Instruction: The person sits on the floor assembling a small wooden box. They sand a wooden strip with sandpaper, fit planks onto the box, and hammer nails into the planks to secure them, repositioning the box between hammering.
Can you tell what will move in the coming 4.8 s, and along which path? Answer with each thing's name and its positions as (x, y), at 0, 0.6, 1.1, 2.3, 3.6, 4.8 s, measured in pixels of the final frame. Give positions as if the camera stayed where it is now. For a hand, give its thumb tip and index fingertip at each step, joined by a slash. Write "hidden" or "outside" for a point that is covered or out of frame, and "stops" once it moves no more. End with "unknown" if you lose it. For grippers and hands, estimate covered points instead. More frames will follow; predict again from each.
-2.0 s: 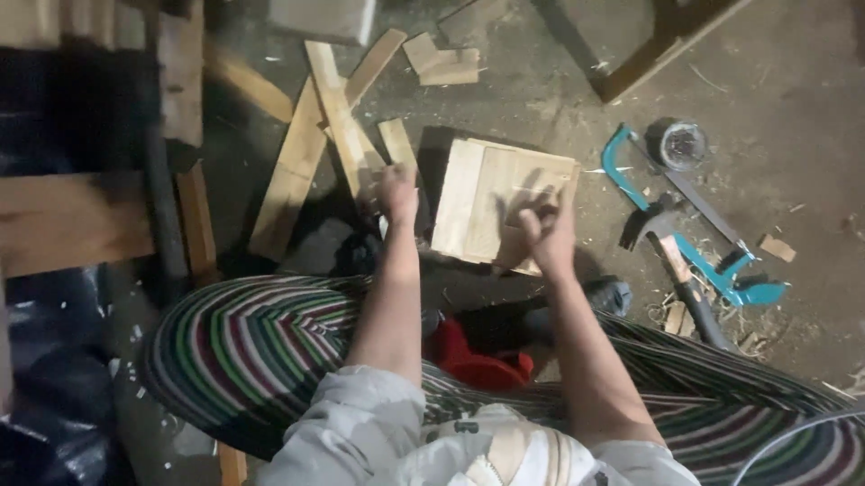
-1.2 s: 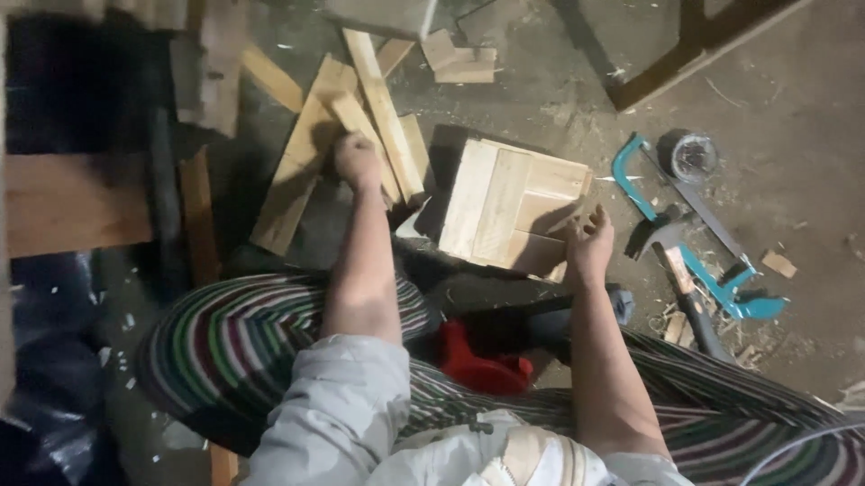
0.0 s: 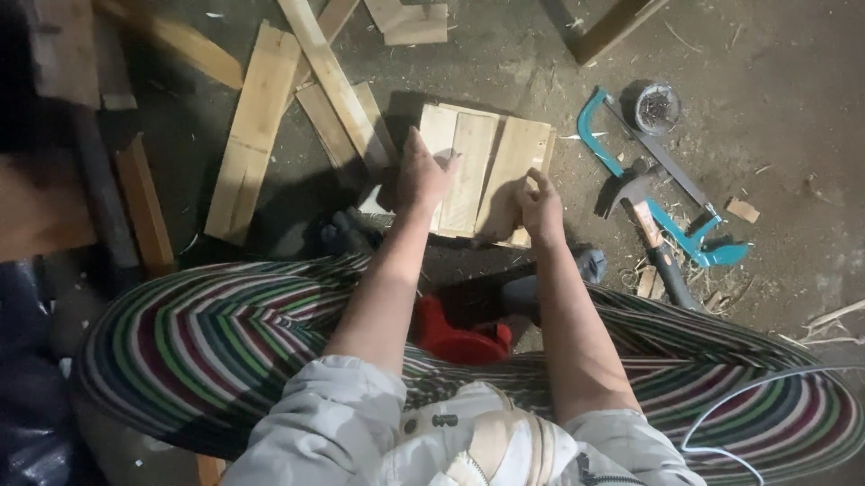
short darker wooden plank: (328, 128) (328, 128) (328, 128) (339, 130) (343, 112) (488, 163)
left hand: (457, 155)/(411, 128) (460, 164)/(413, 128) (461, 164)/(414, 127) (366, 160)/(340, 161) (368, 151)/(351, 131) (366, 135)/(349, 128)
right hand: (519, 194)/(530, 173) (512, 190)/(522, 172) (521, 188)/(524, 177) (546, 191)/(548, 183) (541, 183)/(537, 178) (532, 164)/(530, 157)

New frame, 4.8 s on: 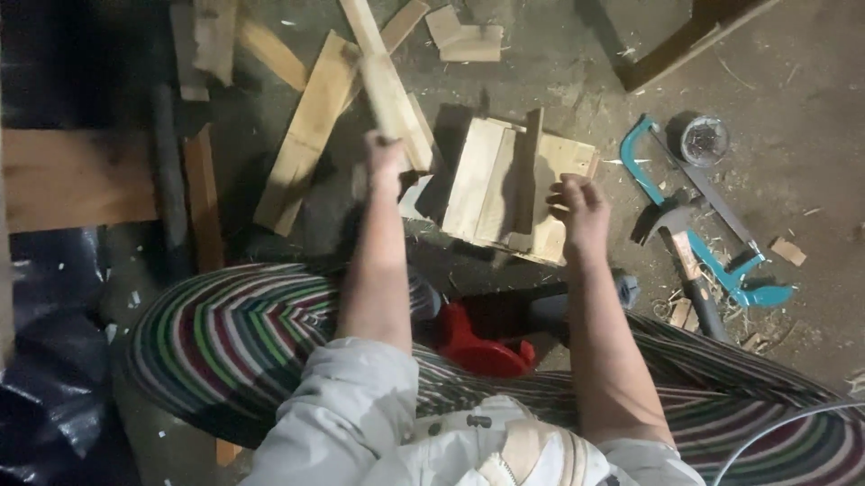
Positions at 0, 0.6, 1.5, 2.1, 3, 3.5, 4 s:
long narrow pale wooden strip: (381, 74) (374, 101) (366, 86) stops
short darker wooden plank: (530, 175) (540, 172) (575, 158) (574, 200) (570, 191) stops
short narrow pale plank: (423, 132) (423, 132) (423, 105) (395, 128) stops
left hand: (404, 138)/(388, 130) (411, 167)/(408, 153) (417, 129)/(420, 127) (530, 186)/(544, 158) (540, 203)/(547, 163) (544, 212)/(545, 165) (544, 212)/(545, 164)
right hand: (570, 180)/(568, 173) (524, 216)/(559, 185) (543, 204)/(588, 182) (551, 227)/(582, 203) (556, 229)/(564, 218) (554, 232)/(555, 237) (553, 232)/(555, 234)

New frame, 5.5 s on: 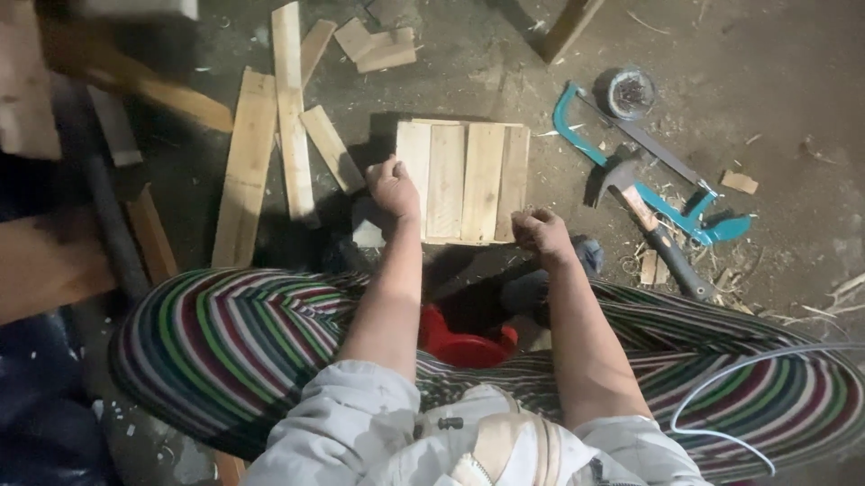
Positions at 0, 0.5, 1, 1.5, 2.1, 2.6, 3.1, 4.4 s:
claw hammer: (649, 223) (649, 223) (649, 223) (649, 223) (649, 223) (647, 225) (555, 171) (550, 174)
left hand: (401, 163)/(396, 158) (414, 158)/(395, 143) (504, 198)/(495, 156) (503, 200)/(493, 159) stops
right hand: (515, 217)/(520, 215) (514, 216)/(518, 220) (517, 215)/(521, 222) (516, 214)/(524, 210) (587, 202)/(588, 195) (634, 206)/(643, 206) (534, 168)/(548, 172) (525, 161)/(537, 167)

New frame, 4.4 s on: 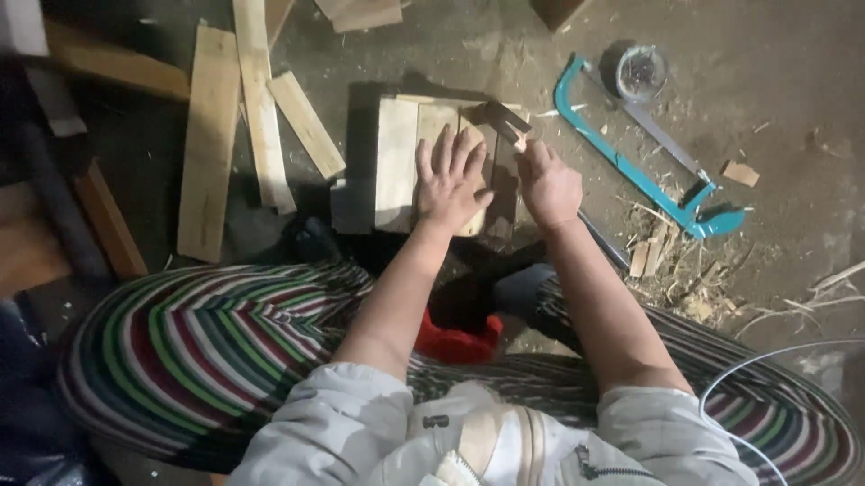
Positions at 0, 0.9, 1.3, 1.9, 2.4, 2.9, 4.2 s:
small wooden box: (446, 167) (446, 167) (446, 167) (459, 173) (451, 184) (455, 195) (444, 178)
claw hammer: (547, 175) (580, 167) (608, 206) (596, 209) stops
short wide pale plank: (474, 170) (474, 170) (474, 170) (474, 170) (461, 206) (464, 220) (445, 204)
short darker wooden plank: (504, 175) (504, 175) (504, 175) (504, 175) (477, 233) (464, 252) (446, 234)
left hand: (493, 194)/(481, 150) (496, 198)/(477, 156) (410, 144)/(384, 121) (399, 152)/(384, 136) (425, 123)/(432, 100) (473, 120)/(481, 129) (397, 122)/(381, 102)
right hand: (521, 157)/(534, 164) (560, 148)/(569, 152) (607, 194)/(609, 199) (534, 160)/(526, 175) (509, 204)/(496, 231) (498, 238)/(467, 256) (522, 151)/(519, 126)

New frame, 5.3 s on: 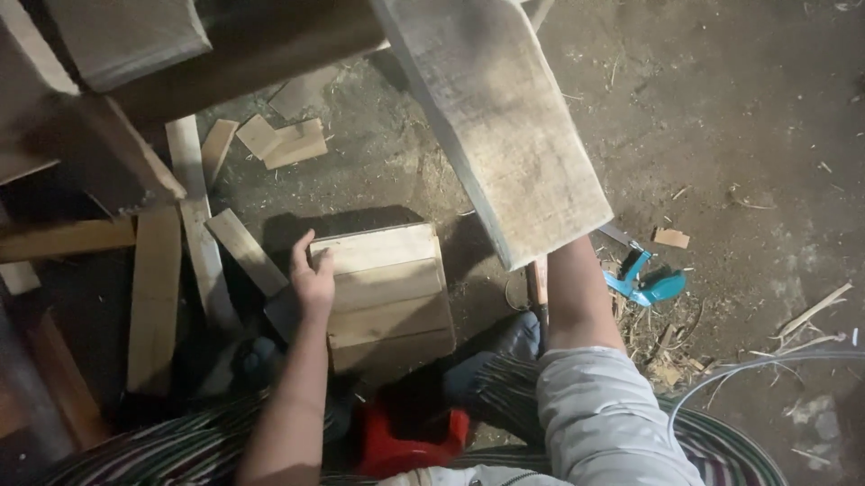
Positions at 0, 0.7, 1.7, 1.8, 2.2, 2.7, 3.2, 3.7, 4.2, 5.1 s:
claw hammer: (539, 288) (539, 288) (539, 288) (539, 288) (539, 288) (541, 286) (538, 278) (469, 301) (467, 307) (470, 300)
left hand: (329, 248)/(312, 228) (327, 247)/(308, 228) (395, 267)/(396, 252) (407, 268)/(405, 255) (428, 264)/(423, 258) (415, 251)/(411, 251) (417, 254)/(410, 256) (425, 253)/(419, 256) (425, 254)/(419, 260) (432, 242)/(426, 245)
right hand: (561, 180)/(561, 178) (556, 178)/(557, 175) (472, 225)/(474, 224) (454, 240)/(455, 239) (423, 260)/(426, 263) (527, 275)/(550, 279) (528, 278)/(538, 276) (459, 316)/(467, 315) (454, 326)/(461, 318) (461, 320)/(465, 310)

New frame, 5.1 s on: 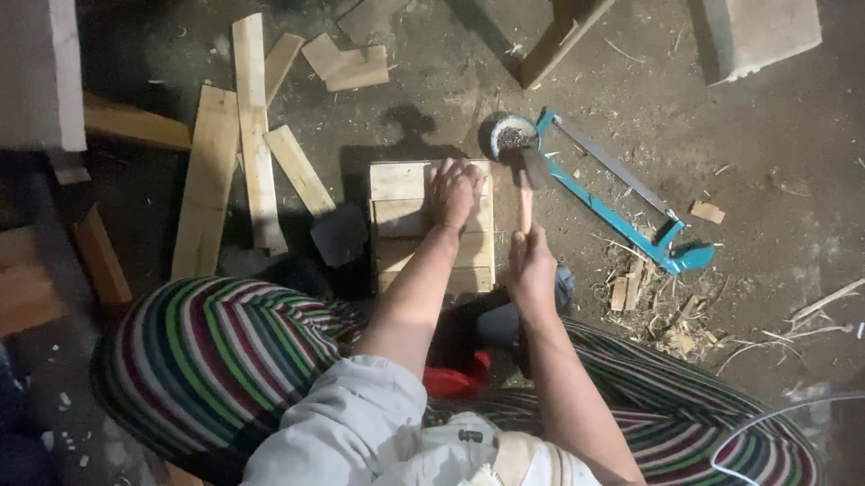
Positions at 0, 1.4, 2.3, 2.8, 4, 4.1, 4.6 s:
claw hammer: (526, 220) (525, 227) (516, 227) (521, 223) (503, 228) (505, 226) (512, 226)
left hand: (480, 176)/(473, 179) (447, 181)/(438, 153) stops
right hand: (516, 237)/(517, 231) (516, 235)/(518, 225) (507, 233)/(513, 223) (510, 231)/(513, 235) (498, 233)/(497, 239) (499, 235)/(500, 239) (508, 233)/(509, 237)

